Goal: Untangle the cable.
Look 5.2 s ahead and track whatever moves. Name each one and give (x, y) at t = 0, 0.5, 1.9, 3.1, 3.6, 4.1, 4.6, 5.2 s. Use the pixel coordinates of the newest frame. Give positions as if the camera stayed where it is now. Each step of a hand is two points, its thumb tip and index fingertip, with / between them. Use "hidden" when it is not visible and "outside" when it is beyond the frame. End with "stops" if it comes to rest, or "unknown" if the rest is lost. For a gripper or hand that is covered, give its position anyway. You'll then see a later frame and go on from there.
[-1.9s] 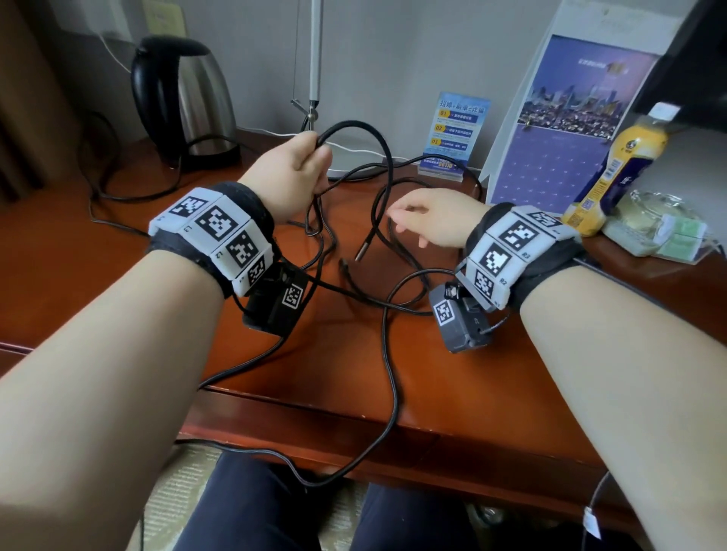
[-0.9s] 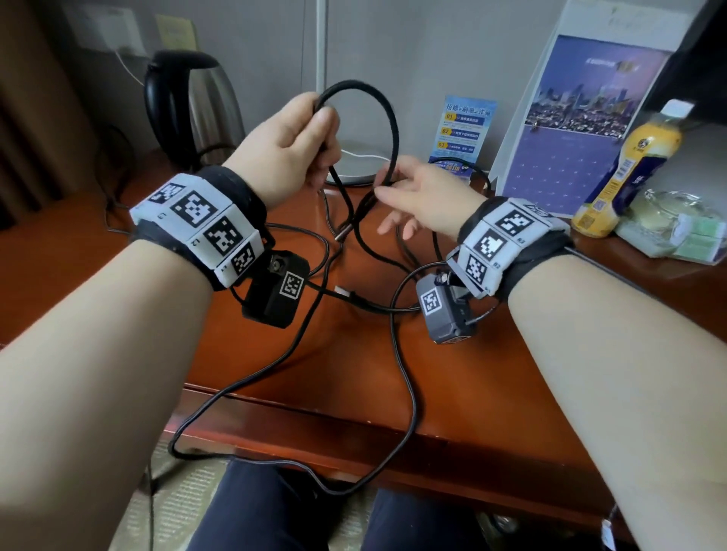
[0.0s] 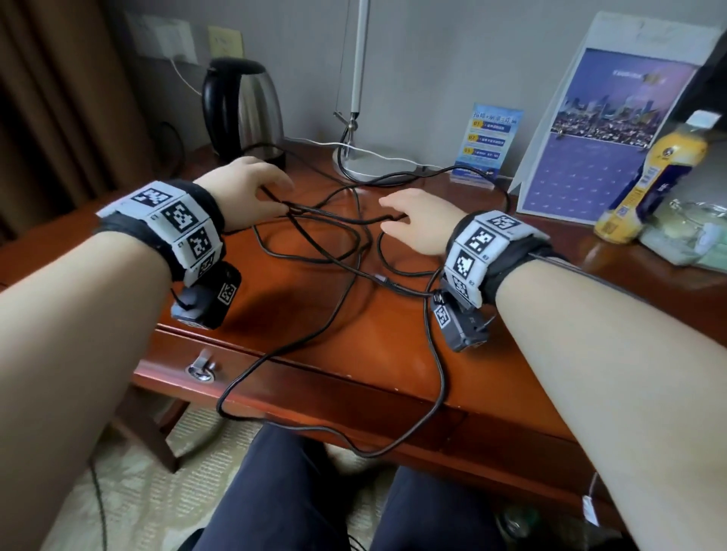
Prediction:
long black USB cable: (352, 244) (352, 279) (384, 258) (376, 231) (357, 230) (341, 218) (315, 229) (305, 244)
left hand: (286, 210)/(291, 188) (281, 328)/(253, 302) (286, 190)/(316, 195) (319, 153)/(309, 179) (323, 129)/(329, 149) (286, 68)/(300, 95) (250, 46)/(266, 74) (281, 100)/(295, 134)
right hand: (384, 222)/(381, 198) (441, 352)/(406, 333) (437, 237)/(437, 269) (452, 175)/(448, 202) (389, 161)/(374, 145) (459, 210)/(443, 202) (366, 264)/(355, 261) (337, 241)/(336, 211)

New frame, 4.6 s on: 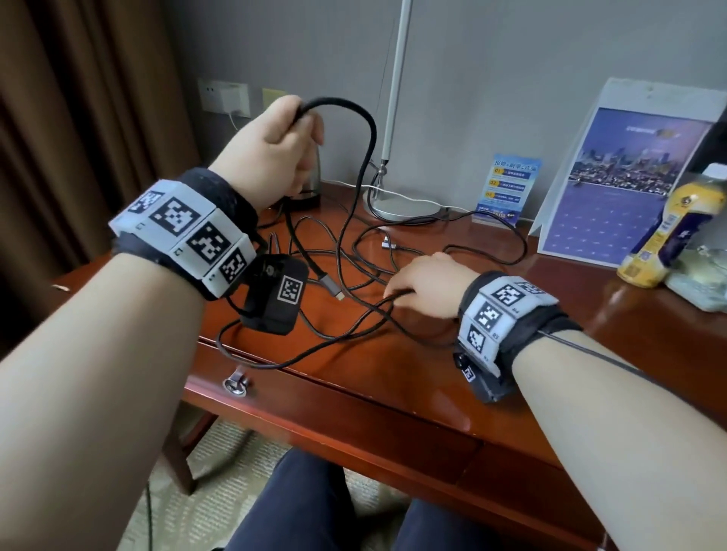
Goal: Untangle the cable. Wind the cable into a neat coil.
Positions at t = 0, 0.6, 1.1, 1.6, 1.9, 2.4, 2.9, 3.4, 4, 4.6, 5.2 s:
long black USB cable: (346, 261) (338, 273) (344, 272) (285, 273) (261, 269) (249, 258) (258, 243) (249, 254) (218, 299) (198, 292) (254, 283)
left hand: (307, 117)/(318, 138) (327, 157)/(337, 183) (299, 195)/(315, 209) (297, 199)/(306, 216) (219, 172)/(224, 196) (180, 154)/(187, 179) (200, 167)/(203, 175) (238, 147)/(220, 175) (140, 197)/(150, 220) (93, 204)/(117, 214) (227, 217)/(233, 237)
right hand: (390, 295)/(380, 292) (365, 273)/(364, 246) (354, 163)/(343, 178) (294, 138)/(268, 140) (273, 276)/(276, 273) (360, 319)/(338, 275) (327, 201)/(326, 223) (298, 244)/(299, 256) (319, 256)/(331, 266) (302, 260)/(302, 267) (290, 252)/(285, 248)

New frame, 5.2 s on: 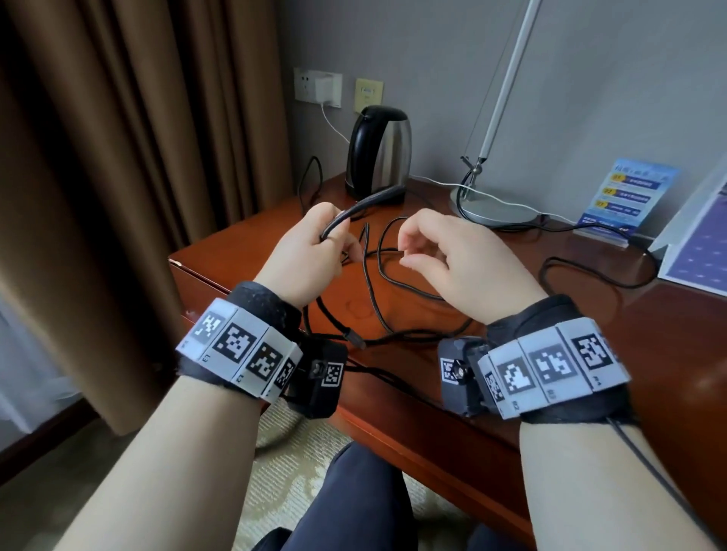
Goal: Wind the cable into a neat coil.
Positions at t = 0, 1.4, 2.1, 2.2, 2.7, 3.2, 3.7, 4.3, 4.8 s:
long black USB cable: (363, 284) (380, 298) (335, 236) (332, 236) (327, 238) (298, 226) (279, 204) (200, 273) (187, 273)
left hand: (346, 213)/(349, 235) (353, 213)/(352, 258) (351, 246)/(352, 253) (352, 238)/(360, 257) (367, 216)/(351, 277) (349, 221)/(315, 265) (244, 143)/(269, 216) (220, 235)/(231, 275) (175, 244)/(207, 255)
right hand: (406, 256)/(403, 252) (421, 225)/(417, 250) (400, 139)/(388, 156) (396, 137)/(385, 155) (361, 138)/(354, 147) (385, 116)/(393, 162) (342, 244)/(331, 255) (316, 185)/(307, 198) (320, 227)/(302, 229)

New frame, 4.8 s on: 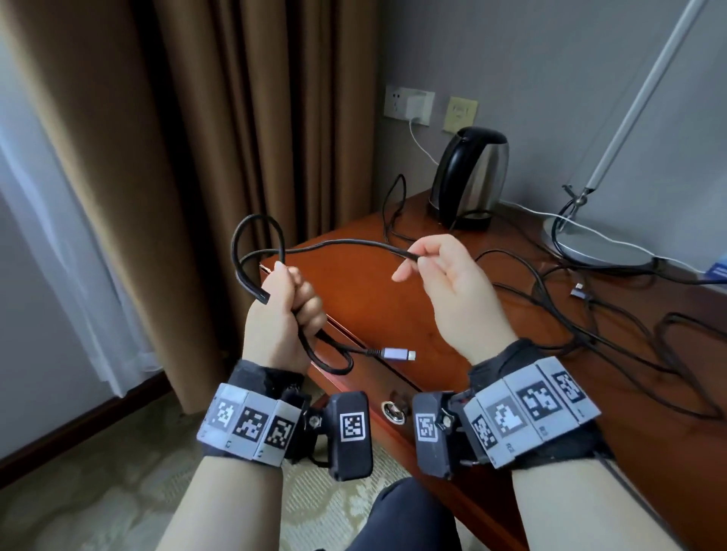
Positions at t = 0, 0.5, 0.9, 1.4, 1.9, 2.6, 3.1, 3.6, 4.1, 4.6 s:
long black USB cable: (290, 290) (301, 284) (281, 273) (270, 248) (213, 249) (329, 263) (381, 281) (388, 303) (374, 290) (362, 288)
left hand: (280, 259)/(309, 274) (311, 258)/(331, 254) (271, 230)/(296, 240) (251, 186)/(271, 213) (197, 166)/(212, 195) (348, 199)/(339, 237) (402, 243)/(391, 283) (413, 333)/(406, 308) (369, 329)/(386, 291) (406, 269)/(380, 302)
right hand: (422, 258)/(404, 258) (386, 307)/(373, 310) (409, 299)/(397, 302) (404, 310)/(397, 313) (495, 296)/(498, 297) (430, 233)/(425, 264) (415, 190)/(421, 231) (399, 186)/(415, 227) (422, 239)/(413, 187) (473, 200)/(465, 218)

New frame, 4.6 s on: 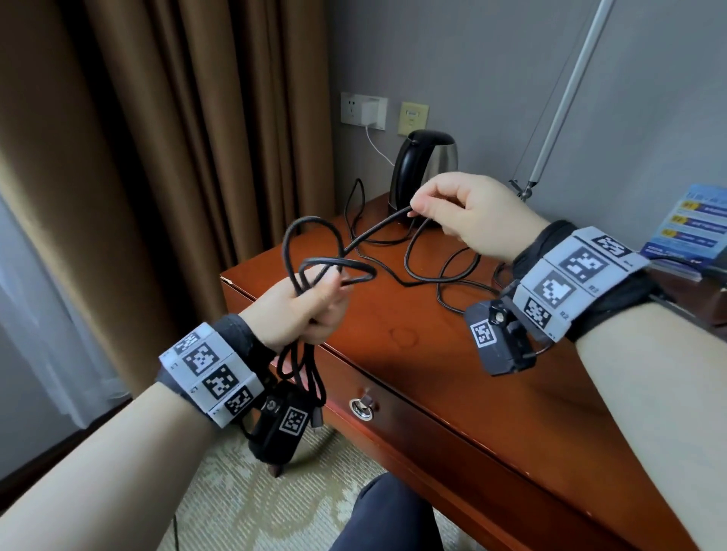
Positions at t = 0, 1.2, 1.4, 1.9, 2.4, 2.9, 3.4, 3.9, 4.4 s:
long black USB cable: (312, 290) (282, 243) (271, 239) (313, 257) (301, 257) (298, 254) (269, 243) (259, 240) (259, 248)
left hand: (351, 268)/(331, 301) (292, 199)/(294, 243) (275, 196)/(278, 241) (344, 244)/(353, 275) (291, 193)/(314, 252) (288, 198)/(302, 244) (254, 195)/(253, 218) (223, 198)/(253, 208) (249, 188)/(271, 218)
right hand: (412, 198)/(407, 216) (367, 297)/(340, 289) (404, 217)/(394, 246) (410, 112)/(392, 140) (354, 199)/(352, 229) (326, 253)/(327, 258) (351, 265)/(377, 289) (387, 276)/(391, 294) (444, 256)/(451, 279)

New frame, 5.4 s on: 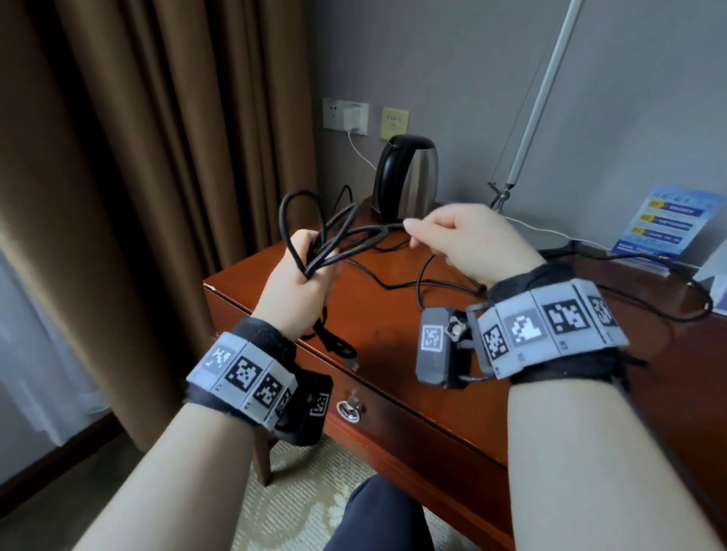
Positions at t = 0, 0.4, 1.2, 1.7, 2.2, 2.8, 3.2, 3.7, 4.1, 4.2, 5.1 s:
long black USB cable: (318, 261) (340, 284) (326, 266) (307, 259) (330, 271) (310, 252) (294, 251) (297, 253) (271, 244) (281, 248) (280, 240)
left hand: (335, 250)/(337, 251) (349, 273)/(357, 267) (347, 251)/(334, 274) (327, 229)/(316, 268) (325, 218)/(333, 273) (302, 204)/(310, 249) (296, 224)/(296, 238) (281, 223)/(302, 238) (264, 205)/(283, 227) (285, 206)/(303, 233) (291, 196)/(297, 223)
right hand: (404, 216)/(409, 248) (424, 207)/(403, 229) (392, 227)/(361, 219) (420, 212)/(392, 196) (364, 243)/(361, 252) (394, 234)/(391, 267) (380, 264)/(379, 294) (366, 273)/(372, 298) (409, 327)/(401, 326) (427, 323)/(409, 328) (434, 263)/(438, 267)

